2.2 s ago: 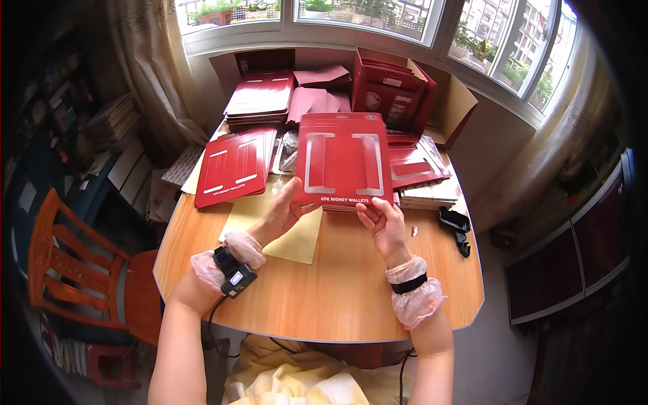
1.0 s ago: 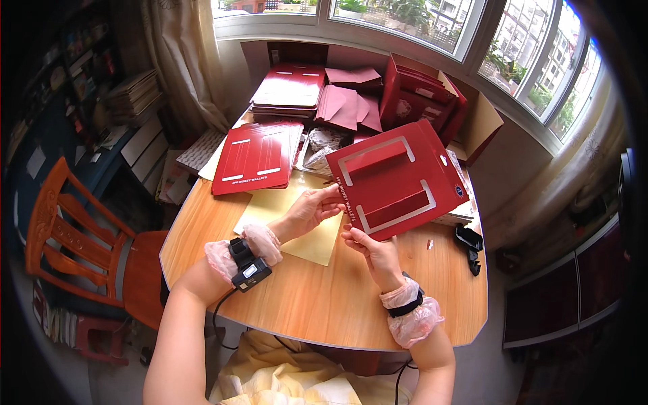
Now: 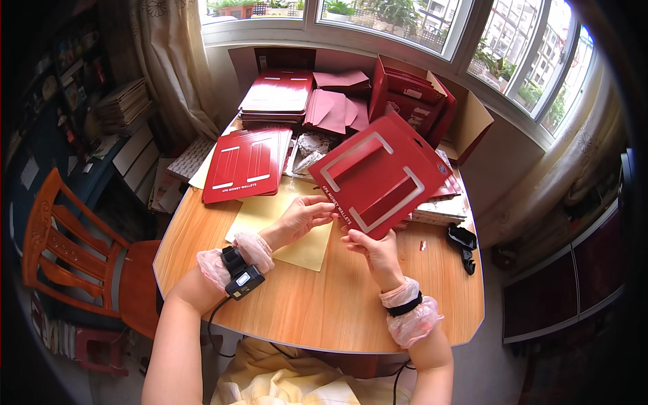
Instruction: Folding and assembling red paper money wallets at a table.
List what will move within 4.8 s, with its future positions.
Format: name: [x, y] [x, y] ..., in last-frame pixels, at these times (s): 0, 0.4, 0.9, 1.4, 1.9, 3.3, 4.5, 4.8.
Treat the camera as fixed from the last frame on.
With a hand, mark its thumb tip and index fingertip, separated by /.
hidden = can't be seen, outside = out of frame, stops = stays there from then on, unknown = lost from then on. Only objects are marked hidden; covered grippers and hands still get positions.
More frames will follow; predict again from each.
red money wallet card with raised flaps: [379, 176] [364, 160] [401, 166] [418, 176] stops
red money wallet card with white slots: [243, 165] [243, 165] [243, 165] [243, 165] [244, 162] [274, 151] [359, 192] [348, 191]
left hand: [330, 204]/[337, 202] [332, 206]/[336, 205] [315, 183]/[322, 198] [280, 149]/[289, 158] [225, 165]/[208, 157] [244, 165]/[250, 153] [288, 193]/[297, 181] [304, 201]/[311, 189]
right hand: [352, 230]/[353, 219] [376, 217]/[378, 206] [418, 205]/[420, 200] [425, 205]/[427, 208] [396, 206]/[397, 212] [373, 216]/[370, 222] [386, 215]/[382, 205] [357, 226]/[353, 219]

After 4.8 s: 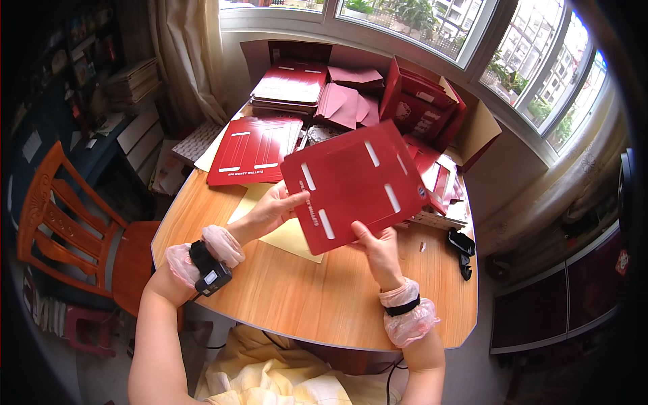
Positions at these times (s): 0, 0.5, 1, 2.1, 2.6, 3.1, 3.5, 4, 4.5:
red money wallet card with white slots: [353, 185] [340, 204] [340, 202] [341, 243] [337, 252] stops
left hand: [306, 193]/[314, 181] [305, 201]/[308, 182] [305, 199]/[308, 182] [321, 283]/[321, 261] [313, 274]/[313, 267] [320, 267]/[318, 259] [318, 268]/[313, 252] [312, 266]/[318, 250] [309, 267]/[321, 249]
right hand: [357, 222]/[354, 215] [379, 228]/[382, 226] [362, 240]/[372, 229] [347, 281]/[351, 270] [346, 284]/[349, 278] [348, 274]/[348, 270] [347, 269]/[347, 252] [343, 280]/[317, 272] [364, 286]/[343, 280]

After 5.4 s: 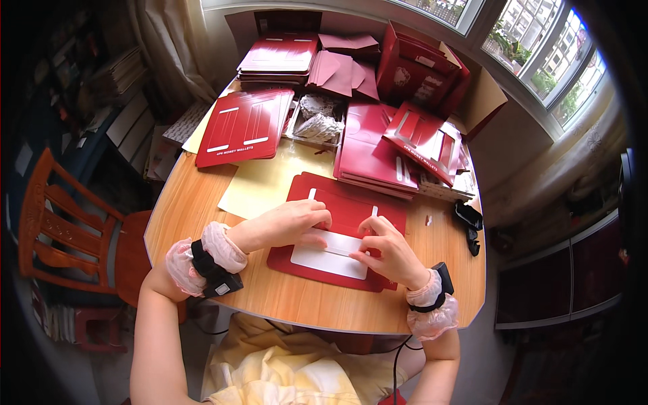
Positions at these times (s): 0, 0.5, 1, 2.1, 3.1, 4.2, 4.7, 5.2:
left hand: [324, 244]/[326, 227] [321, 245]/[322, 229] [319, 247]/[320, 231] [305, 249]/[328, 247] [315, 262]/[329, 246] [304, 248]/[299, 233] stops
right hand: [354, 255]/[364, 253] [349, 254]/[351, 236] [351, 256]/[357, 243] [353, 264]/[349, 257] [351, 270]/[337, 251] [368, 281]/[357, 259] stops

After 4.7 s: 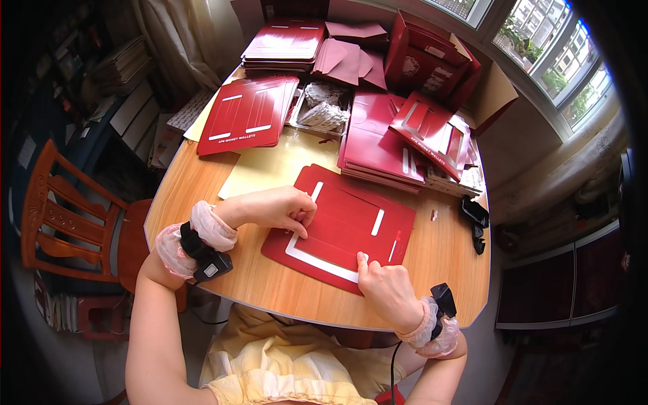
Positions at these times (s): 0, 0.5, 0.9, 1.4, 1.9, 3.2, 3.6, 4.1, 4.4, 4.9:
red money wallet card with white slots: [340, 228] [342, 228] [341, 229] [341, 229] [340, 229] [339, 228] [335, 233] [354, 217] [378, 146] [342, 186]
left hand: [304, 239]/[300, 225] [303, 238]/[300, 227] [303, 238]/[300, 226] [309, 238]/[302, 227] [304, 240]/[301, 230] [300, 196]/[284, 187] [295, 174]/[286, 174] [285, 140]/[287, 159] [287, 149]/[313, 158] [289, 179]/[303, 156]
right hand: [370, 273]/[363, 254] [370, 271]/[364, 254] [353, 261]/[344, 244] [338, 261]/[321, 242] [351, 263]/[338, 253] [382, 211]/[390, 189] [367, 213]/[373, 188] [405, 205]/[402, 195] [415, 197]/[411, 178] [421, 221]/[421, 230]

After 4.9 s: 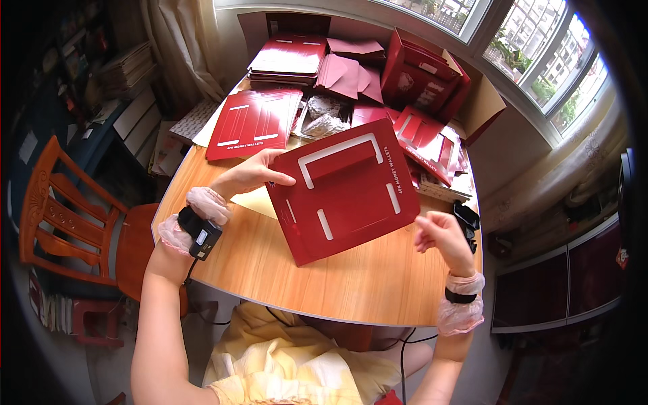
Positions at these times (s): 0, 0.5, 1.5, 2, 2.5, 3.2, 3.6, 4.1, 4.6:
red money wallet card with white slots: [343, 190] [337, 204] [334, 234] [334, 233] [333, 228] stops
left hand: [294, 183]/[307, 163] [300, 191]/[314, 169] [300, 214]/[314, 193] [312, 208]/[316, 199] [318, 256]/[326, 240] [326, 243]/[323, 238] [325, 241]/[322, 223] [319, 239]/[323, 216] [318, 240]/[325, 217]
right hand: [416, 222]/[416, 231] [393, 211]/[394, 209] [370, 266]/[368, 250] [355, 261]/[357, 248] [354, 260]/[357, 246] [359, 245]/[359, 241] [357, 242]/[354, 226] [352, 253]/[328, 239] [376, 259]/[356, 246]

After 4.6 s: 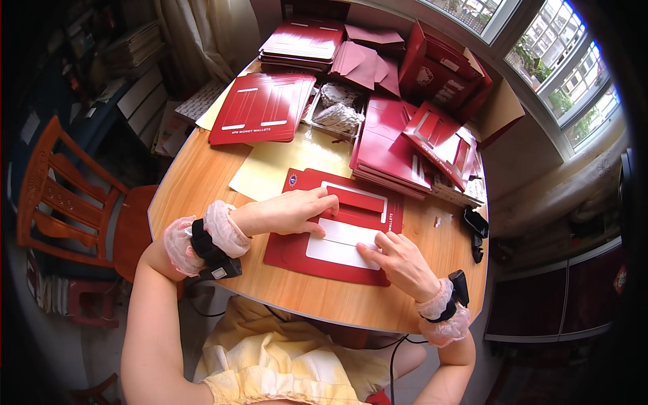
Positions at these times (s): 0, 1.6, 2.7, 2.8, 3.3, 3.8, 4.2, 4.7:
left hand: [322, 236]/[331, 213] [333, 241]/[327, 221] [318, 242]/[339, 233] [319, 243]/[348, 235] [318, 245]/[349, 239] [326, 250]/[348, 237] [332, 248]/[330, 234] [326, 247]/[350, 248]
right hand: [381, 261]/[361, 246] [366, 245]/[370, 231] [368, 244]/[369, 244] [369, 246]/[370, 247] [366, 255]/[365, 252] [355, 246]/[362, 238] [345, 247]/[358, 240] [369, 248]/[384, 238]

